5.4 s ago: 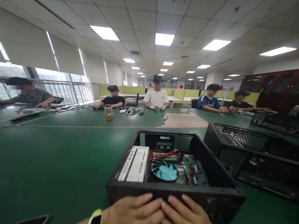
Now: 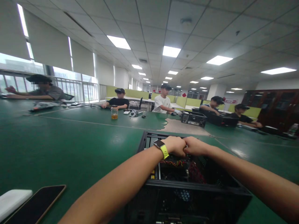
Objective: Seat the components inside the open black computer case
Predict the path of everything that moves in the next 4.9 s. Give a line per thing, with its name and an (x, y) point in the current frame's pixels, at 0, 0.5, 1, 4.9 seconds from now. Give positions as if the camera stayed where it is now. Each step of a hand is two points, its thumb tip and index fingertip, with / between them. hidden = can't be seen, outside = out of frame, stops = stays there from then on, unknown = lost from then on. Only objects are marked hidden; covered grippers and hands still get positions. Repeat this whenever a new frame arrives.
black computer case with yellow-labelled power supply: (187, 174) (186, 188) (178, 154) (242, 165)
left hand: (187, 160)/(182, 152) outside (157, 173)/(171, 174) unknown

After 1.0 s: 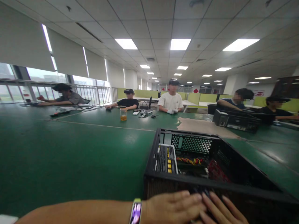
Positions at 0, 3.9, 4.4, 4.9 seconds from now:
black computer case with yellow-labelled power supply: (203, 171) outside outside outside

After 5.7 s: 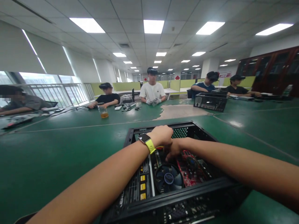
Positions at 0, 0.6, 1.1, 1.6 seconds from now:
left hand: (169, 141)/(167, 138) (166, 148)/(163, 145) (166, 164)/(171, 167) (167, 158)/(165, 159)
right hand: (166, 162)/(167, 157) (156, 162)/(160, 155) unknown

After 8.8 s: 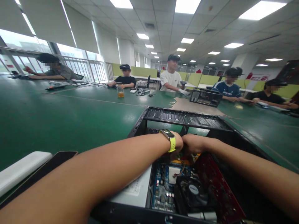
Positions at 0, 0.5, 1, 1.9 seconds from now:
left hand: (172, 161)/(174, 152) (171, 161)/(172, 157) (171, 153)/(175, 150) unknown
right hand: (188, 155)/(183, 152) (197, 150)/(194, 148) (189, 151)/(187, 149) (190, 153)/(188, 150)

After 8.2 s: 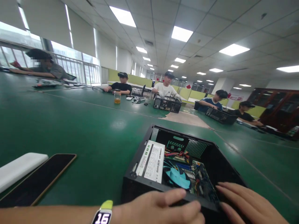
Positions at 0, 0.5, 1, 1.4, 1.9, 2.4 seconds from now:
black computer case with turquoise fan: (180, 174) hidden (169, 129) (169, 104) stops
left hand: outside outside (162, 155)/(168, 153) (181, 151)/(178, 149) (176, 196)/(172, 198) (182, 197)/(180, 199)

